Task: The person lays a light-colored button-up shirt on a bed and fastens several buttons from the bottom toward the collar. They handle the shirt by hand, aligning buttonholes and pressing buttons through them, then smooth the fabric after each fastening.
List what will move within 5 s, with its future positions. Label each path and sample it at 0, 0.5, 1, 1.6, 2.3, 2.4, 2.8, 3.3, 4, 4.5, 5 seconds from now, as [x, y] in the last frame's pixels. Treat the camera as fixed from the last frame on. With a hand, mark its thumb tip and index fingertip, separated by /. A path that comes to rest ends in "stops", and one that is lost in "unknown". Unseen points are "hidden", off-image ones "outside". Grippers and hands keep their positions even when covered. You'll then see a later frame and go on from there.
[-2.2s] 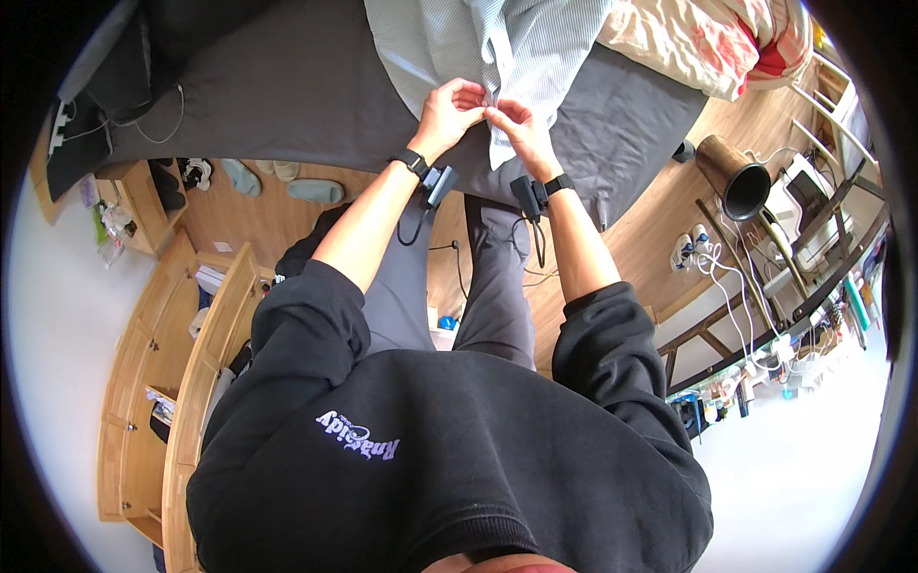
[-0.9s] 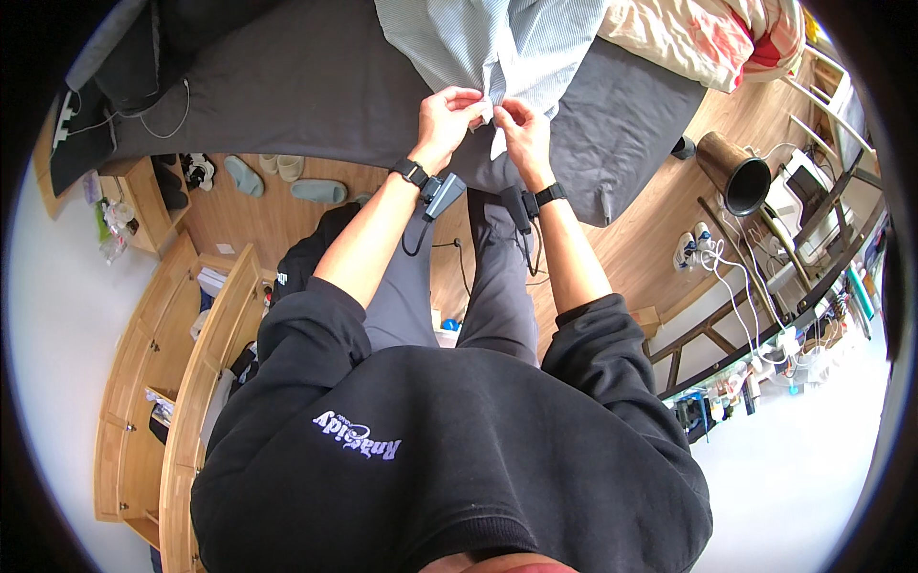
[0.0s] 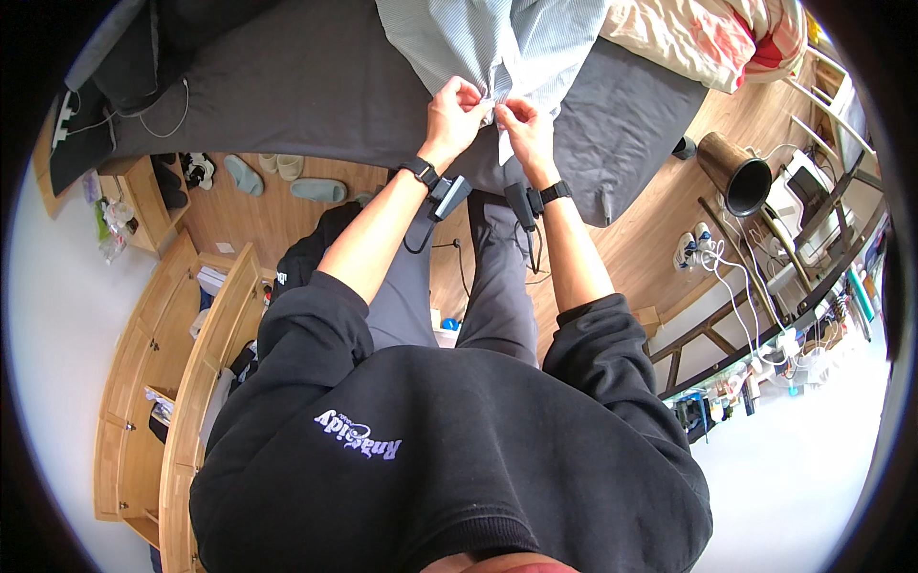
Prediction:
right hand: [497, 108]/[496, 107] [498, 106]/[498, 106] [500, 105]/[499, 106] [500, 106]/[502, 105] [500, 105]/[505, 106] [499, 105]/[505, 106] [506, 105]/[502, 103] [501, 107]/[500, 101] [500, 104]/[500, 99] [501, 104]/[501, 96] [519, 104]/[520, 99]

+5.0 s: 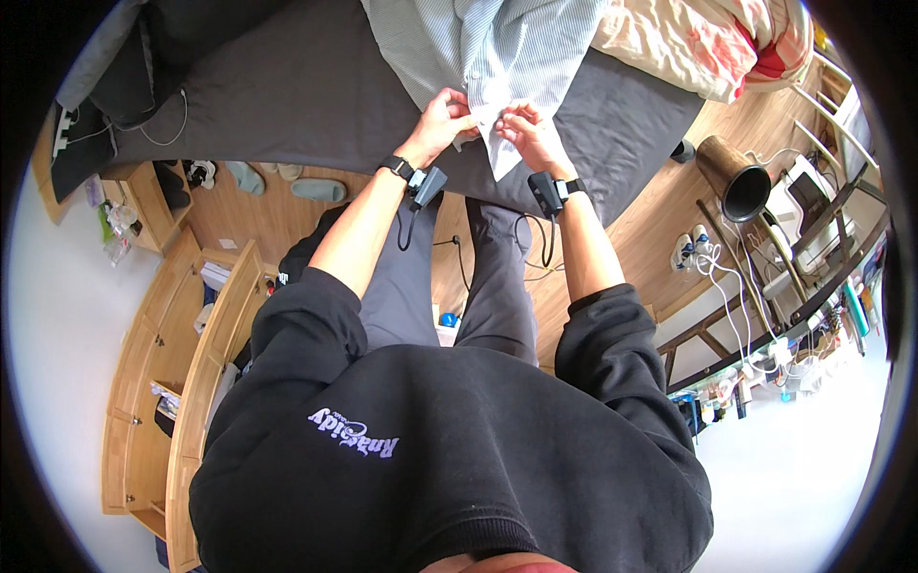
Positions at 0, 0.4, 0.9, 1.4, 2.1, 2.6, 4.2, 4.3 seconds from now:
light blue striped button-up shirt: [482, 40] [482, 44] [495, 24] [508, 21] [495, 100] [486, 118] [471, 126] [470, 126]
left hand: [476, 112]/[466, 105] [453, 123]/[442, 127] [409, 91]/[384, 84] [373, 69]/[378, 71] [489, 83]/[482, 25] [375, 86]/[370, 52] [445, 83]/[449, 86] [445, 83]/[450, 86]
right hand: [510, 117]/[512, 111] [515, 143]/[527, 142] [555, 100]/[582, 93] [588, 32]/[605, 15] [557, 69]/[570, 55] [632, 131]/[653, 120] [461, 89]/[457, 85] [461, 91]/[457, 87]

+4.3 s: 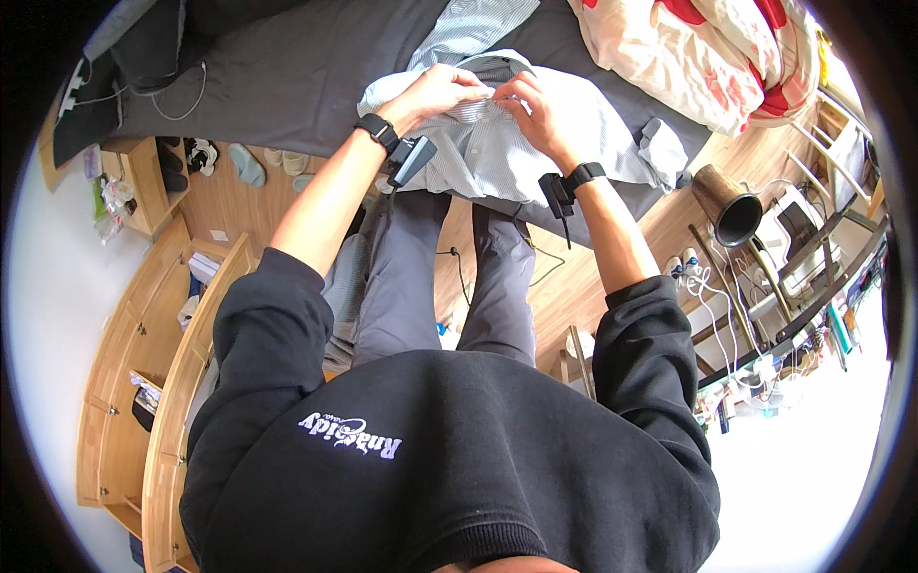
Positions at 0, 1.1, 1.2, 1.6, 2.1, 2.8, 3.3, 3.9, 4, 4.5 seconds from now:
left hand: [485, 92]/[486, 95] [488, 102]/[490, 104] [490, 103]/[493, 107] [493, 114]/[484, 105] [490, 112]/[490, 102] [488, 109]/[486, 108] [483, 105]/[486, 112] [483, 109]/[486, 116] [483, 105]/[485, 114] [492, 103]/[492, 107]
right hand: [500, 102]/[497, 97] [494, 113]/[496, 103] [494, 114]/[498, 102] [500, 107]/[500, 97] [496, 112]/[503, 104] [499, 117]/[500, 109] [503, 118]/[504, 115] [522, 118]/[525, 113] [520, 116]/[525, 112] [500, 131]/[498, 123]

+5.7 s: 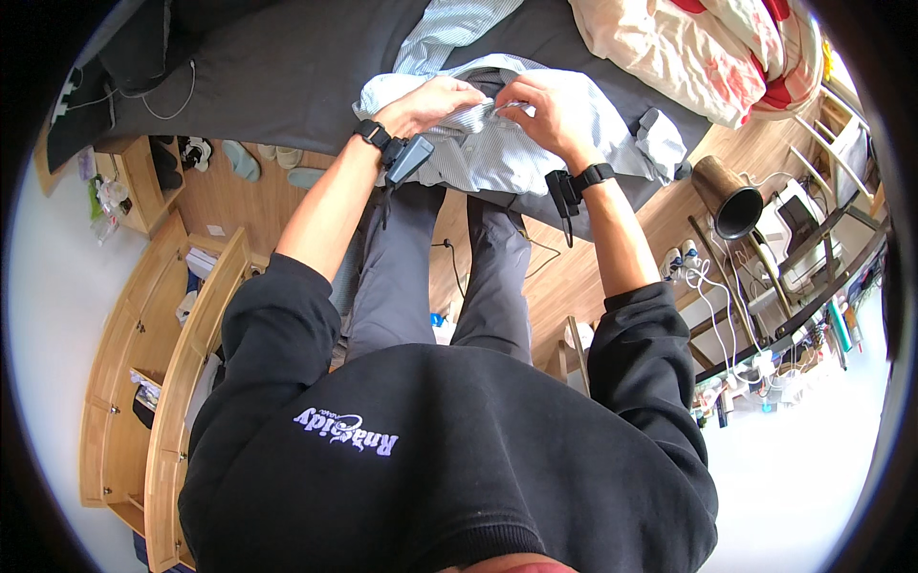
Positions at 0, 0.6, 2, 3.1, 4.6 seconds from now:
light blue striped button-up shirt: [493, 138] [490, 138] [493, 138] [494, 146] [509, 229]
left hand: [485, 99]/[488, 109] [494, 104]/[490, 112] [493, 106]/[494, 104] [498, 127]/[490, 106] [421, 207]/[462, 140]
right hand: [502, 111]/[501, 103] [498, 120]/[502, 112] [497, 105]/[499, 102] [493, 111]/[497, 105] [628, 264]/[658, 200]

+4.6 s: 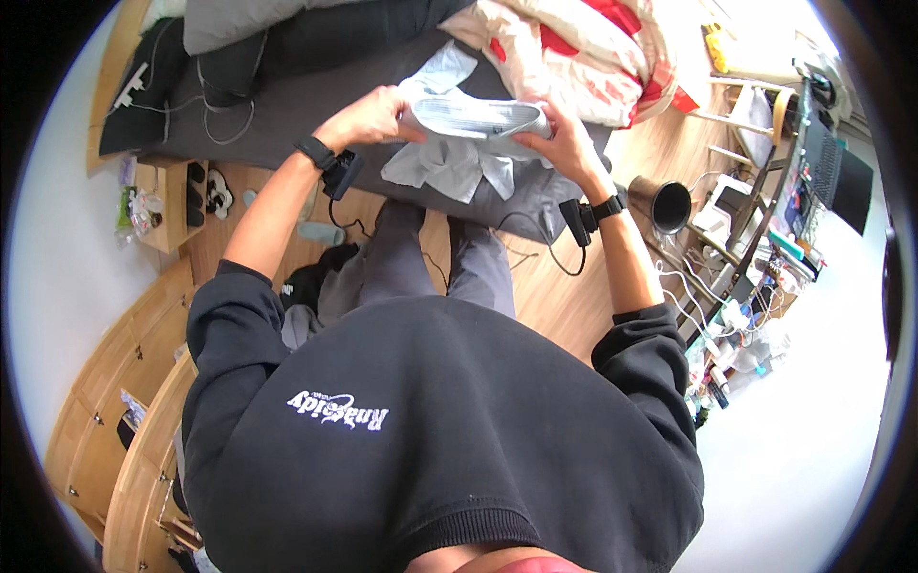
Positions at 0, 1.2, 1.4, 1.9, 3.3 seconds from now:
light blue striped button-up shirt: [462, 138] [488, 162] [482, 134] [568, 158] [634, 262]
left hand: [424, 135]/[440, 107] outside [544, 10]/outside [449, 80]/[433, 28] [590, 153]/[536, 82]
right hand: [516, 138]/[520, 110] [587, 186]/[624, 82] [553, 151]/[597, 65] [683, 121]/[678, 84] [737, 257]/[759, 206]

